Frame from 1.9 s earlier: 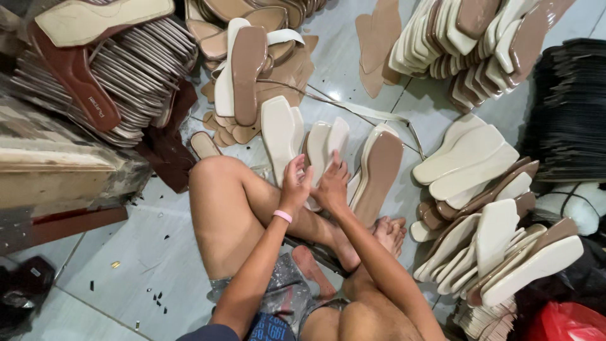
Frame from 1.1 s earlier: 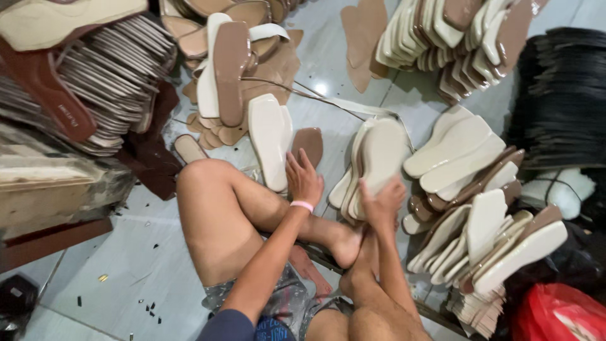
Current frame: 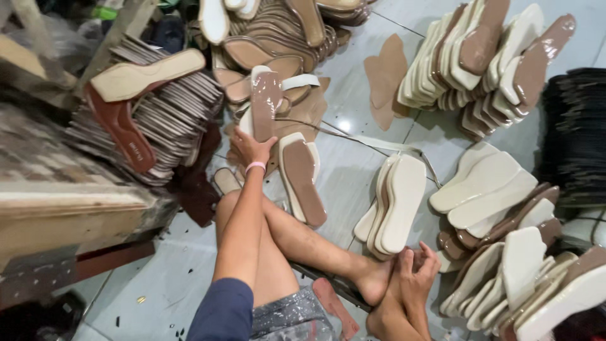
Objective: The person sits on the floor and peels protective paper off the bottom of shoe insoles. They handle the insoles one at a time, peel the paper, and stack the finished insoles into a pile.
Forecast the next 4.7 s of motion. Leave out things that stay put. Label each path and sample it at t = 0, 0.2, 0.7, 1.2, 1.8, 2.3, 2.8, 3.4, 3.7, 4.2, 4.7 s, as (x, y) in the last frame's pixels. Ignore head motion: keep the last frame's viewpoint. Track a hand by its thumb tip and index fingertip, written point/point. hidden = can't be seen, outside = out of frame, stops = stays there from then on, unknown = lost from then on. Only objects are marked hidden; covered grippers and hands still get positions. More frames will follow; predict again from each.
glossy brown insole: (265, 104) (268, 97) (396, 225) (359, 259) (310, 178) (295, 176) (323, 180) (333, 176) (350, 182) (343, 163) (329, 171)
cream insole: (248, 112) (258, 102) (352, 230) (342, 227) (387, 215) (324, 186) (314, 165) (319, 167) (343, 170) hidden hidden
small stack of cream and brown insoles: (294, 180) (294, 180) (294, 180) (294, 180) (294, 180) (294, 180) (294, 180) (329, 179) (348, 180) (338, 168) (329, 180)
left hand: (274, 138)/(235, 127) (261, 124)/(246, 111) (355, 247)/(345, 223) (323, 241)/(319, 201) (280, 203)/(279, 189) (289, 212)/(282, 192) (317, 178)/(277, 169) (336, 192)/(306, 181) (350, 194)/(319, 176) (331, 183)/(320, 147) (336, 181)/(322, 162)
right hand: (408, 251)/(423, 242) (410, 252)/(424, 246) (448, 228)/(415, 210) (422, 258)/(399, 245) (417, 262)/(419, 234) (335, 224)/(335, 201) (322, 209)/(329, 188) (322, 217)/(341, 190) (334, 212)/(351, 193) (417, 205)/(435, 198) (373, 207)/(380, 199)

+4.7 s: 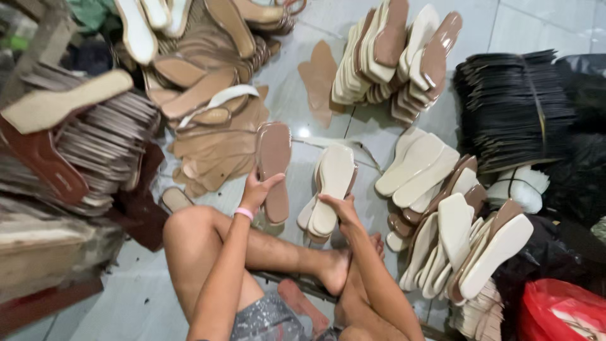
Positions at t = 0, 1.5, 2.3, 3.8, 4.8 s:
stack of mostly cream insoles: (330, 189) (338, 177) (348, 165) (360, 172) (360, 172)
thick stack of insoles with brown top: (371, 52) (371, 52) (371, 52) (371, 52) (369, 67)
left hand: (281, 178)/(267, 163) (287, 164)/(279, 154) (343, 167)/(328, 127) (289, 160)/(289, 157) (342, 57)/(344, 70)
right hand: (321, 198)/(328, 190) (329, 209)/(360, 170) (337, 202)/(371, 172) (439, 131)/(443, 128) (384, 54)/(395, 43)

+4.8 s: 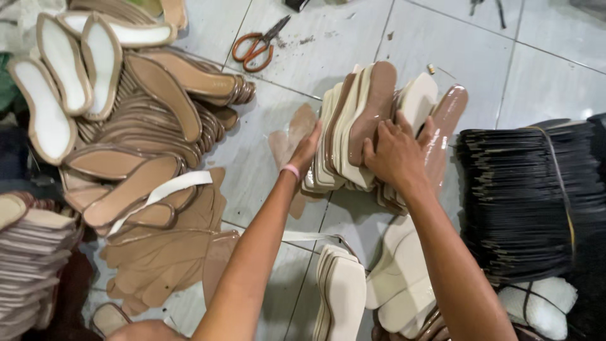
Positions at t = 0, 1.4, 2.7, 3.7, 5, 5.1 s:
thick stack of insoles with brown top: (352, 128) outside (264, 325) (255, 323) (244, 320) (244, 320)
glossy cream insole: hidden (315, 166) (315, 166) (315, 166) (332, 247) (340, 296)
left hand: (317, 121)/(322, 127) outside (263, 307)/(244, 279) (273, 329)/(228, 301) (270, 330)/(228, 301) (267, 333)/(225, 305)
right hand: (367, 140)/(384, 119) outside outside/(278, 335) (310, 223)/(319, 197) (351, 288)/(351, 273) (348, 334)/(351, 313)

